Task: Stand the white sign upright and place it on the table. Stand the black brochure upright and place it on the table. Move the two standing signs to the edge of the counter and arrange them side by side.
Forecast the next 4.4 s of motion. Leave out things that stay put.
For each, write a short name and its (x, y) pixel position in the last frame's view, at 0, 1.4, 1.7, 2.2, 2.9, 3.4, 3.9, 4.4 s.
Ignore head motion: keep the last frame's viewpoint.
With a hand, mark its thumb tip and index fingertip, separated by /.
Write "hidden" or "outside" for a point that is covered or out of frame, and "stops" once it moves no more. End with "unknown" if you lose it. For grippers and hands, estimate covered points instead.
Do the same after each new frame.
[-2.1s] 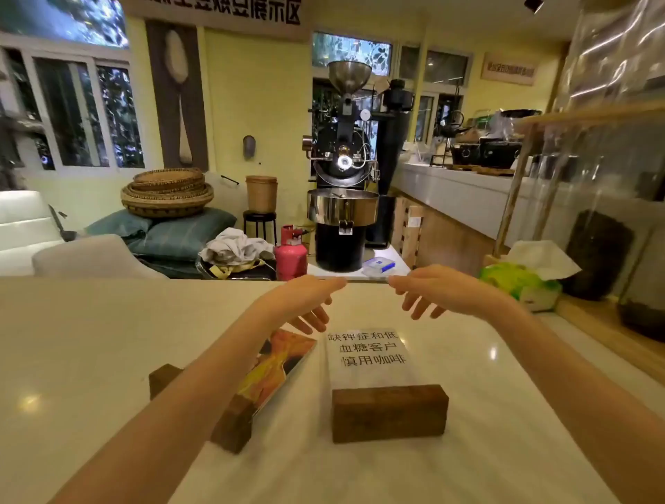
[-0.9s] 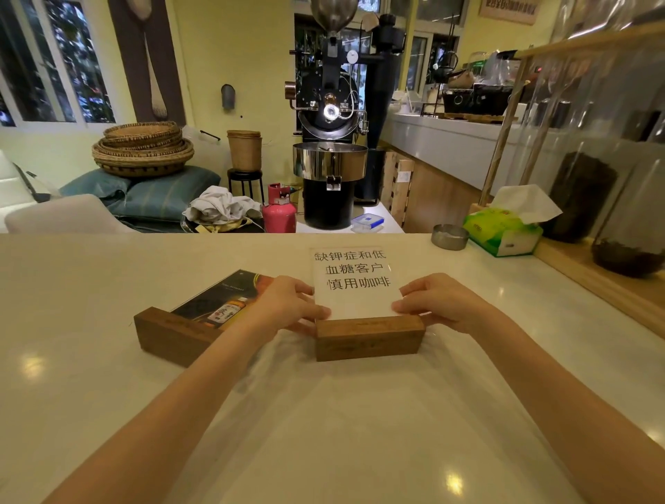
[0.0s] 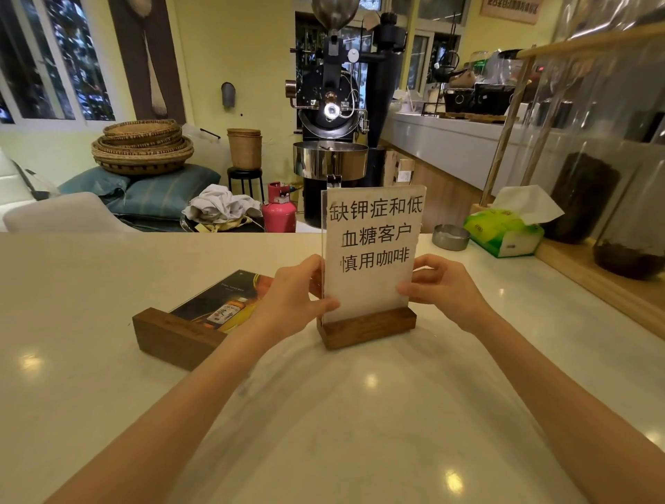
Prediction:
white text sign with wooden base: (370, 266) (371, 267) (371, 267) (371, 267) (371, 267) (371, 267) (378, 268) (395, 269)
black and orange brochure with wooden base: (213, 315) (214, 317) (210, 315) (219, 276) (225, 270) (231, 270) (241, 270) (255, 265)
left hand: (340, 302)/(333, 276) (201, 306)/(199, 300) (199, 308)/(195, 304) (209, 287)/(207, 262) (224, 290)/(223, 262) (242, 279)/(213, 221) (239, 308)/(205, 246) (248, 305)/(216, 258)
right hand: (397, 288)/(402, 271) (242, 328)/(243, 325) (244, 326)/(251, 325) (255, 293)/(268, 274) (274, 298)/(282, 271) (338, 286)/(342, 259) (396, 291)/(402, 266) (419, 292)/(415, 262)

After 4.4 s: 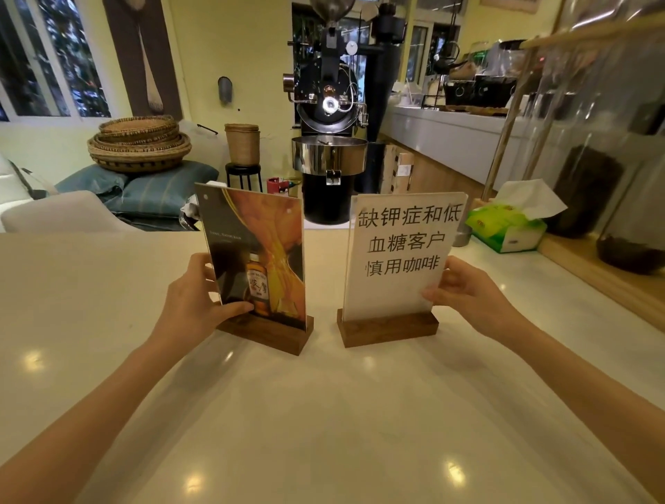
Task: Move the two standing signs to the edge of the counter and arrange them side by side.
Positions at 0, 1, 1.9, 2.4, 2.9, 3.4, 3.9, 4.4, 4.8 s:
white text sign with wooden base: (400, 268) (593, 271) outside outside stops
black and orange brochure with wooden base: (259, 267) (460, 237) (556, 231) (580, 232) (586, 229) (592, 222) (599, 220) stops
left hand: (252, 307)/(219, 259) (446, 267)/(427, 228) (534, 258)/(528, 211) (556, 259)/(553, 213) (578, 256)/(565, 230) (574, 274)/(562, 268) (578, 271)/(570, 268) (585, 271)/(583, 267) (585, 272)/(566, 259)
right hand: (424, 292)/(420, 261) (618, 305)/(623, 281) outside outside outside (627, 183)/(628, 189) (635, 180)/(631, 187) (638, 180)/(634, 185) (630, 183)/(638, 198)

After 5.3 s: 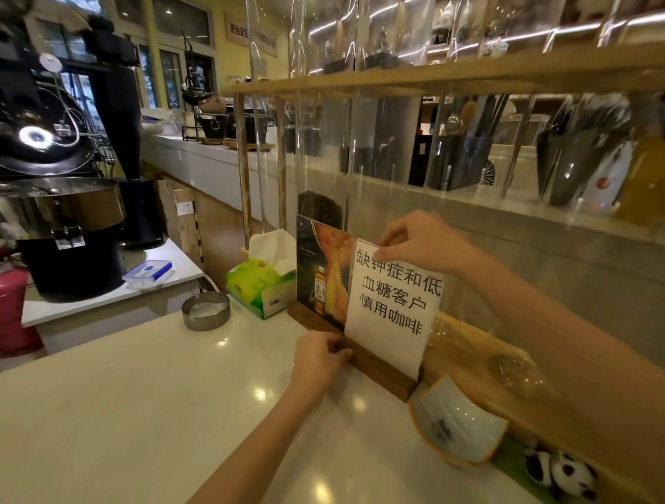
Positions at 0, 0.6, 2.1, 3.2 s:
left hand: (350, 342)/(347, 331) (348, 342)/(349, 342) (354, 360)/(344, 343) (334, 341)/(334, 325)
right hand: (371, 255)/(373, 248) (375, 256)/(378, 250) (367, 243)/(371, 244) (347, 248)/(346, 204)

